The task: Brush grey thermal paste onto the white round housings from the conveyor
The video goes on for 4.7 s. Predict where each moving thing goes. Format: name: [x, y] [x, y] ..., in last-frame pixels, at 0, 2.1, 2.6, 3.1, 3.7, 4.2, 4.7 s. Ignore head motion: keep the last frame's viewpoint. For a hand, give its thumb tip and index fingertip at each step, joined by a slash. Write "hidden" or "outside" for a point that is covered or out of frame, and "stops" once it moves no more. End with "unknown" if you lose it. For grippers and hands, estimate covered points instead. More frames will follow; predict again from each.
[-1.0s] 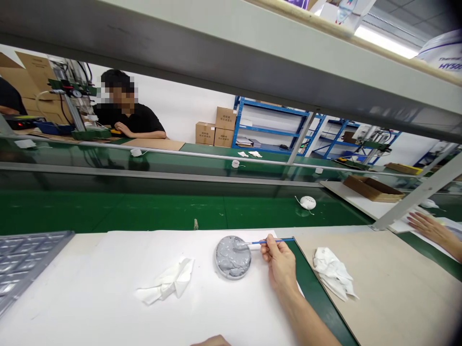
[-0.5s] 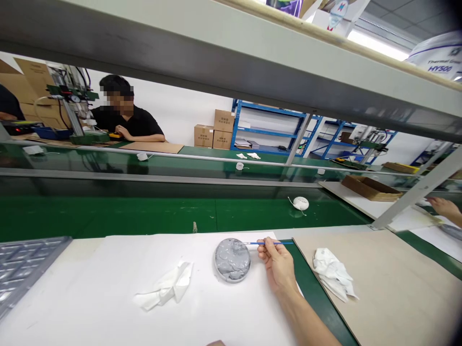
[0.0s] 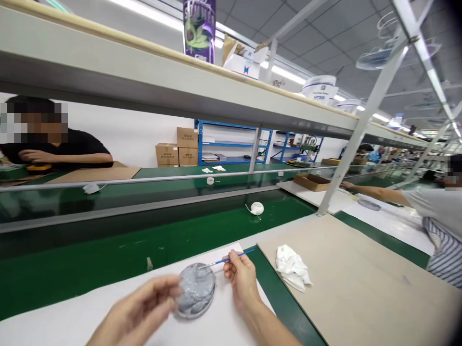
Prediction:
thin blue paintbrush: [228, 259] [228, 254] [227, 256] [233, 259] [220, 281] [209, 306] [211, 307]
white round housing with wire: [257, 209] hidden hidden hidden outside outside outside
right hand: [232, 249]/[230, 258] [233, 241]/[230, 251] [234, 244]/[232, 253] [234, 251]/[237, 255] [222, 268]/[223, 275] [213, 287]/[211, 299] [212, 296]/[208, 306]

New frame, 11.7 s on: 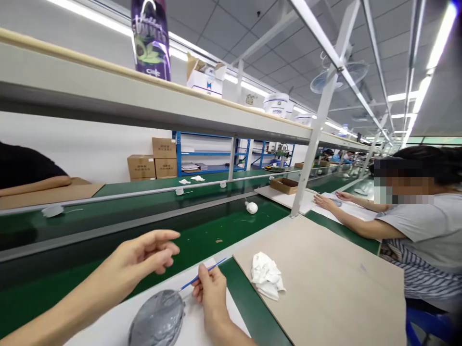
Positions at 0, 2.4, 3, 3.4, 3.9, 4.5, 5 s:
thin blue paintbrush: [199, 278] [205, 271] [207, 283] [211, 280] [181, 323] [175, 341] [174, 345]
white round housing with wire: [252, 208] [187, 206] outside outside outside outside outside
left hand: [171, 250]/[176, 237] [184, 203]/[182, 199] outside outside outside outside outside
right hand: [204, 261]/[201, 276] [211, 258]/[203, 267] [207, 271]/[213, 277] [210, 272]/[215, 275] [185, 306]/[186, 319] [177, 325]/[175, 342] [176, 338]/outside

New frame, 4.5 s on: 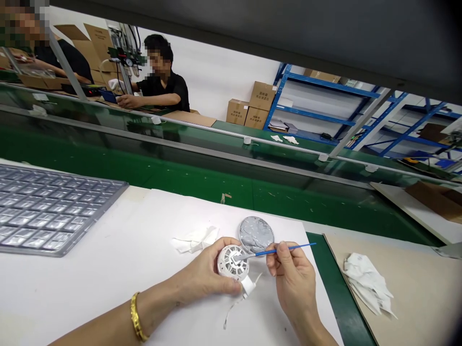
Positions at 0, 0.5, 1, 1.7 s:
thin blue paintbrush: [276, 251] [282, 255] [293, 257] [287, 264]
right hand: [281, 243]/[274, 250] [284, 252]/[277, 253] [294, 255]/[288, 255] [288, 265]/[281, 265]

